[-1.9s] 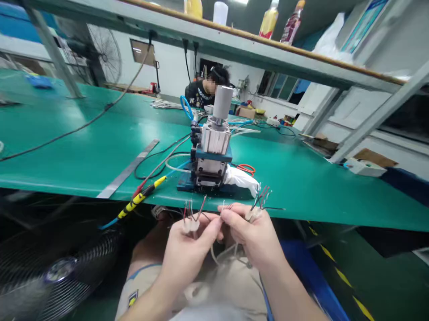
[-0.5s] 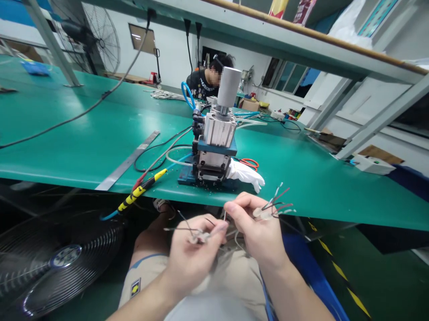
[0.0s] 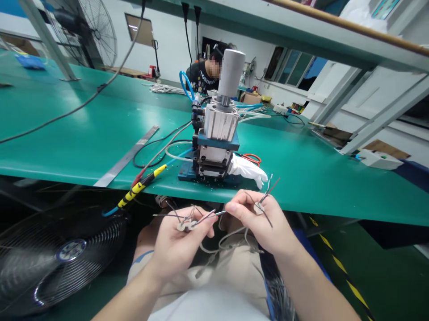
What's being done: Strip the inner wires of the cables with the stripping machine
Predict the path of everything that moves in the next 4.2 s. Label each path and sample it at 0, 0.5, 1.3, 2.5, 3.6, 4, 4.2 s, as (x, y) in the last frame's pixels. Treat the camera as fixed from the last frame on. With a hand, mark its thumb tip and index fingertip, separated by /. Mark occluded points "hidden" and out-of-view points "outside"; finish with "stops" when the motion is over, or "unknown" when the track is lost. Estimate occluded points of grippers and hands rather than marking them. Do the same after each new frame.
bundle of grey cables with coloured wires: (186, 225) (191, 218) (191, 220) (196, 218) (184, 185) (185, 178) (184, 176)
grey cable with coloured wires: (214, 217) (221, 215) (222, 210) (227, 221) (203, 188) (202, 183) (201, 182)
grey cable with coloured wires: (257, 207) (256, 204) (253, 213) (269, 209) (254, 184) (265, 182) (267, 183)
grey cable with coloured wires: (260, 209) (263, 202) (262, 214) (281, 209) (260, 181) (273, 182) (276, 182)
left hand: (212, 214)/(213, 235) (221, 215)/(216, 238) (219, 209)/(221, 230) (229, 218)/(227, 245) (205, 176)/(210, 185) (206, 172)/(207, 181) (205, 170)/(206, 179)
right hand: (224, 203)/(233, 216) (227, 198)/(232, 209) (225, 203)/(221, 208) (237, 211)/(244, 216) (231, 175)/(228, 177) (249, 174)/(245, 181) (250, 174)/(247, 183)

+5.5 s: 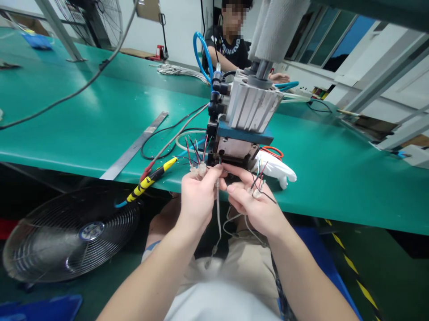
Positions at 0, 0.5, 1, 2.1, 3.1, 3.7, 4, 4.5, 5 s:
bundle of grey cables with coloured wires: (199, 172) (199, 172) (199, 172) (201, 224) (228, 241) (196, 217) (209, 224) (182, 222) (127, 246)
grey cable with coloured wires: (219, 178) (219, 178) (218, 179) (234, 214) (245, 236) hidden hidden hidden hidden
grey cable with coloured wires: (251, 191) (253, 193) (261, 201) (274, 222) (304, 245) (264, 226) (244, 226) (219, 217) (191, 224)
grey cable with coloured wires: (257, 194) (259, 196) (270, 205) (288, 227) (316, 259) (299, 225) (273, 233) (333, 238) (367, 267)
left hand: (222, 167)/(222, 179) (222, 167)/(223, 179) (221, 165)/(224, 182) (236, 212)/(238, 235) (271, 252)/(270, 250) (241, 215)/(235, 206) (251, 224)/(248, 223) (217, 198)/(216, 203) (214, 236)/(193, 223)
right hand: (226, 184)/(219, 167) (227, 186)/(221, 169) (233, 192)/(226, 172) (241, 211)/(236, 209) (253, 228)/(253, 245) (261, 241)/(252, 244) (243, 238)/(230, 241) (285, 204)/(265, 197) (293, 218)/(276, 219)

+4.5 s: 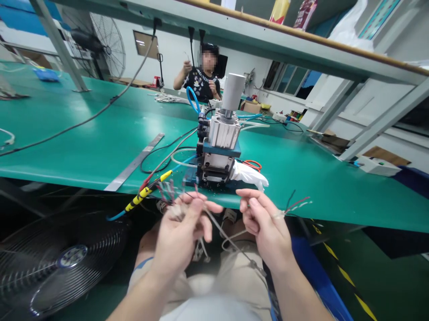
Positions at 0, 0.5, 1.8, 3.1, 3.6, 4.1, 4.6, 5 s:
bundle of grey cables with coloured wires: (176, 212) (149, 208) (191, 219) (192, 220) (190, 223) (189, 223) (192, 225) (191, 227)
grey cable with coloured wires: (203, 209) (183, 200) (220, 214) (220, 213) (223, 216) (222, 218) (225, 220) (226, 222)
grey cable with coloured wires: (278, 216) (288, 225) (275, 222) (275, 213) (266, 218) (259, 217) (267, 214) (265, 213)
left hand: (201, 194)/(202, 200) (195, 204)/(184, 202) (221, 208)/(223, 225) (221, 209)/(223, 226) (225, 215)/(216, 222) (226, 217)/(212, 224) (227, 219)/(217, 221) (227, 223)/(213, 234)
right hand: (249, 197)/(237, 194) (249, 202)/(241, 206) (238, 204)/(232, 200) (235, 198)/(232, 204) (225, 208)/(226, 216) (223, 209)/(228, 216) (232, 205)/(228, 206) (225, 211)/(224, 217)

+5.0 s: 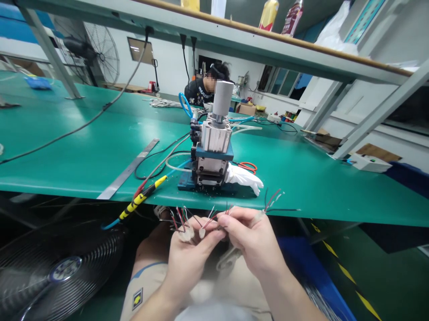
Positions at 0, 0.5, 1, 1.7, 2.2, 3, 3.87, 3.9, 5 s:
grey cable with coloured wires: (221, 227) (217, 229) (220, 230) (218, 220) (221, 230) (218, 222) stops
grey cable with coloured wires: (258, 217) (270, 218) (270, 211) (261, 212) (266, 216) (257, 221) (252, 236) (252, 233) (250, 221)
left hand: (222, 228)/(209, 239) (218, 228)/(210, 228) (224, 230)/(217, 235) (214, 215)/(210, 217) (220, 232)/(216, 217) (216, 221)/(217, 229) (214, 217)/(212, 236) (214, 217)/(214, 235) (216, 218)/(220, 232)
right hand: (218, 216)/(219, 222) (228, 216)/(229, 220) (231, 209)/(233, 224) (226, 204)/(231, 221) (229, 208)/(236, 222) (223, 211)/(220, 215) (219, 218)/(218, 223) (219, 216)/(218, 222) (220, 208)/(216, 212)

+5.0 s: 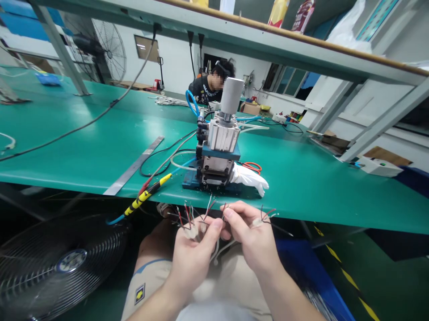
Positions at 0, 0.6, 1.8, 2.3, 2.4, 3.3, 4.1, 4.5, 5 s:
bundle of grey cables with coloured wires: (191, 231) (194, 231) (188, 187) (189, 186) (189, 186) (190, 186) (183, 222) (180, 251) (182, 251)
grey cable with coloured wires: (221, 220) (223, 221) (206, 188) (208, 189) (207, 189) (208, 189) (210, 212) (218, 236) (217, 254)
grey cable with coloured wires: (257, 222) (258, 222) (294, 188) (290, 185) (289, 185) (289, 185) (277, 216) (262, 229) (273, 254)
left hand: (221, 218)/(225, 232) (225, 220)/(229, 236) (208, 178)/(208, 186) (208, 178)/(209, 185) (208, 178)/(210, 186) (209, 178)/(211, 186) (208, 208)/(210, 220) (217, 235)/(220, 257) (232, 262)/(223, 244)
right hand: (225, 208)/(221, 211) (228, 207)/(225, 211) (271, 184)/(270, 187) (269, 184)/(269, 188) (268, 183)/(268, 188) (267, 184)/(268, 188) (247, 206)/(243, 207) (222, 227)/(219, 230) (220, 238)/(223, 248)

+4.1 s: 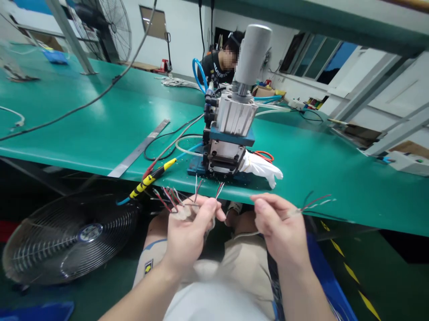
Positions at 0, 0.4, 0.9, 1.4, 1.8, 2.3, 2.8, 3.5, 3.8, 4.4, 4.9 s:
bundle of grey cables with coloured wires: (185, 211) (180, 243) (183, 243) (183, 236) (159, 215) (130, 205) (188, 210) (191, 215) (184, 215) (192, 219) (192, 217)
grey cable with coloured wires: (215, 202) (223, 231) (221, 251) (202, 217) hidden hidden hidden hidden hidden hidden hidden
grey cable with coloured wires: (292, 213) (277, 229) (291, 261) (264, 230) (219, 253) (244, 219) (224, 209) (228, 219) (225, 217) (231, 218) (231, 216)
left hand: (214, 198)/(215, 211) (222, 230)/(225, 253) (238, 262)/(228, 238) (212, 224)/(213, 247) (182, 196)/(184, 224) (172, 179)/(197, 205) (225, 212)/(224, 208) (231, 219)/(225, 214) (226, 217)/(226, 219) (234, 220)/(231, 219) (233, 216)/(232, 224)
right hand: (258, 199)/(252, 199) (228, 222)/(224, 225) (226, 235)/(229, 246) (233, 220)/(224, 220) (201, 247)/(193, 255) (229, 204)/(228, 190) (215, 221)/(205, 212) (232, 202)/(236, 205) (235, 202)/(235, 209) (237, 209)/(239, 218) (241, 205)/(230, 209)

